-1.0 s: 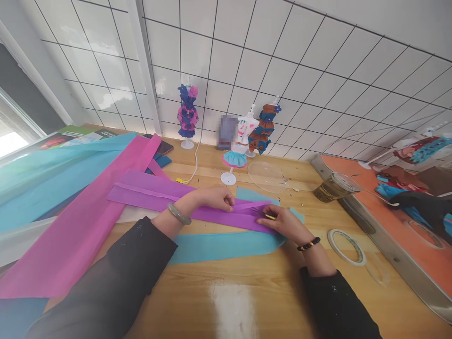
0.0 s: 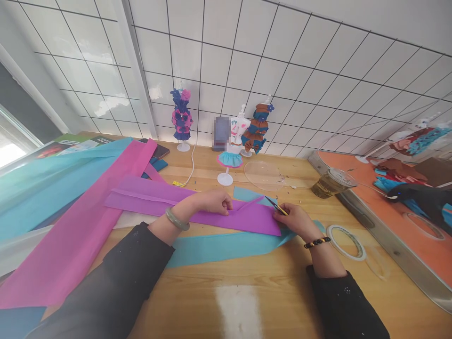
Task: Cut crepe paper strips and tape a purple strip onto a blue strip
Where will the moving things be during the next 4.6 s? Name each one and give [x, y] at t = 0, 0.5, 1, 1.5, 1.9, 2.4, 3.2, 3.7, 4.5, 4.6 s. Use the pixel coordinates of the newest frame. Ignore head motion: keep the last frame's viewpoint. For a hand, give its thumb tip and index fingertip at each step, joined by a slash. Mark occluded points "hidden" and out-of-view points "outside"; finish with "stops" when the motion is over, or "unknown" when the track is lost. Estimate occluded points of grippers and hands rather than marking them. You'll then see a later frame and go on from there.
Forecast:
purple crepe paper strip: [196, 214] [200, 220] [206, 221] stops
black and yellow thread snips: [278, 207] [281, 205] [286, 202] [257, 214] [260, 212] [252, 223] [253, 218] [249, 217] stops
left hand: [226, 214]/[231, 213] [232, 216]/[234, 217] [233, 221]/[232, 216] [233, 212]/[230, 217] [236, 216]/[232, 216] stops
right hand: [273, 216]/[276, 216] [280, 211]/[281, 212] [285, 205]/[287, 207] [255, 216]/[258, 218] [259, 212]/[261, 215] [251, 226]/[259, 227] [252, 221]/[261, 223] [246, 220]/[253, 219] stops

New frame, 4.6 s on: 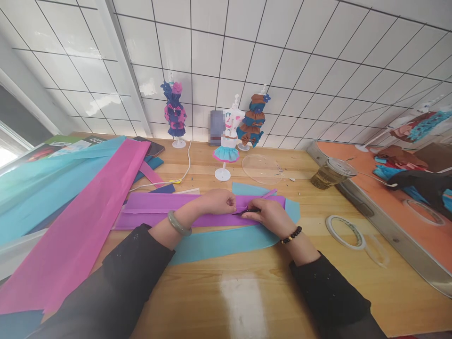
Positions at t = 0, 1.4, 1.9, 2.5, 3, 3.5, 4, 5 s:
black and yellow thread snips: [245, 211] [244, 210] [244, 211] [243, 210] [243, 211] [242, 212] [236, 213] [236, 212]
left hand: [235, 210]/[232, 212] [236, 210]/[232, 211] [236, 210]/[232, 212] [234, 210]/[230, 213] [228, 210]/[227, 212] [228, 210]/[228, 212] [229, 210]/[227, 213] [226, 212]/[231, 211]
right hand: [243, 216]/[249, 213] [242, 214]/[249, 214] [242, 214]/[249, 214] [242, 214]/[250, 215] [241, 213]/[250, 215] [240, 215]/[249, 215] [233, 216]/[241, 215] [232, 217]/[239, 214]

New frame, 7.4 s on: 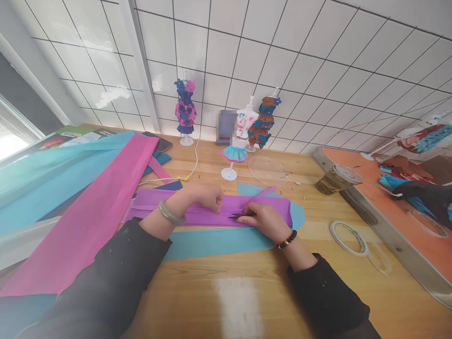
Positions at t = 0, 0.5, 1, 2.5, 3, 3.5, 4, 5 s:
black and yellow thread snips: [242, 215] [235, 213] [233, 213] [232, 212] [232, 213] [232, 214] [234, 214] [227, 214]
left hand: [218, 212]/[217, 210] [218, 210]/[216, 211] [218, 210]/[216, 210] [216, 209]/[217, 211] [209, 213]/[209, 211] [203, 209]/[201, 212] [203, 209]/[201, 211] [216, 210]/[214, 214]
right hand: [239, 219]/[246, 217] [232, 217]/[239, 217] [229, 216]/[237, 217] [229, 215]/[238, 216] [229, 215]/[237, 217] [228, 216]/[237, 217] [231, 217]/[239, 218] [224, 218]/[232, 216]

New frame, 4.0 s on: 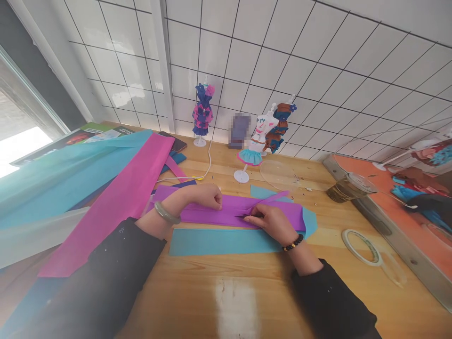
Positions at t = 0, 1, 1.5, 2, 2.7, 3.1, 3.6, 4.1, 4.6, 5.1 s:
black and yellow thread snips: [248, 215] [242, 215] [238, 213] [237, 213] [237, 212] [236, 212] [236, 213] [230, 213] [226, 212] [226, 211]
left hand: [219, 208]/[216, 210] [232, 210]/[229, 214] [229, 212]/[227, 214] [229, 211]/[224, 214] [227, 211]/[224, 213] [228, 211]/[224, 214] [214, 207]/[211, 207] stops
right hand: [246, 217]/[253, 219] [239, 218]/[246, 217] [235, 216]/[243, 216] [233, 216]/[241, 215] [233, 215]/[241, 215] [233, 214]/[241, 215] [233, 215]/[241, 215] [226, 216]/[235, 214] [222, 215]/[232, 214] [222, 214]/[231, 214]

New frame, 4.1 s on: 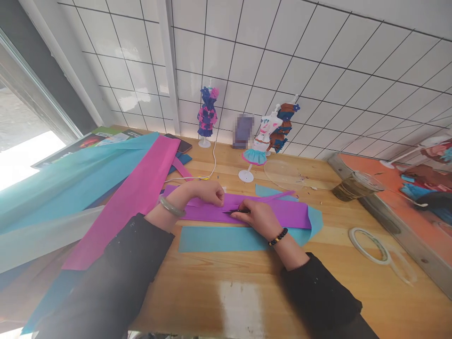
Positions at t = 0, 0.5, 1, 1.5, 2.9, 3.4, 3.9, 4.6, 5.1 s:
black and yellow thread snips: [236, 211] [232, 210] [232, 210] [232, 209] [233, 211] [228, 210] [221, 209] stops
left hand: [220, 205]/[219, 207] [220, 206]/[219, 207] [219, 205]/[219, 208] [220, 205]/[219, 207] [205, 207]/[204, 208] stops
right hand: [232, 214]/[241, 212] [228, 213]/[237, 212] [228, 212]/[237, 213] [228, 211]/[237, 213] [229, 213]/[238, 213] [225, 213]/[234, 213] [217, 213]/[227, 210] stops

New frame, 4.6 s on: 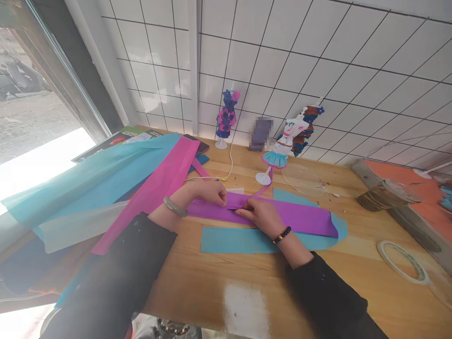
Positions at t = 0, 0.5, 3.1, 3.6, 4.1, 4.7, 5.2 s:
purple crepe paper strip: [244, 209] [245, 209] [250, 210] [256, 212] [259, 212] stops
black and yellow thread snips: [240, 209] [239, 209] [296, 264] [255, 245] [255, 248] [257, 251] [260, 222]
light blue crepe paper strip: [266, 242] [266, 242] [266, 242] [266, 242] [307, 262] [315, 269] [301, 271]

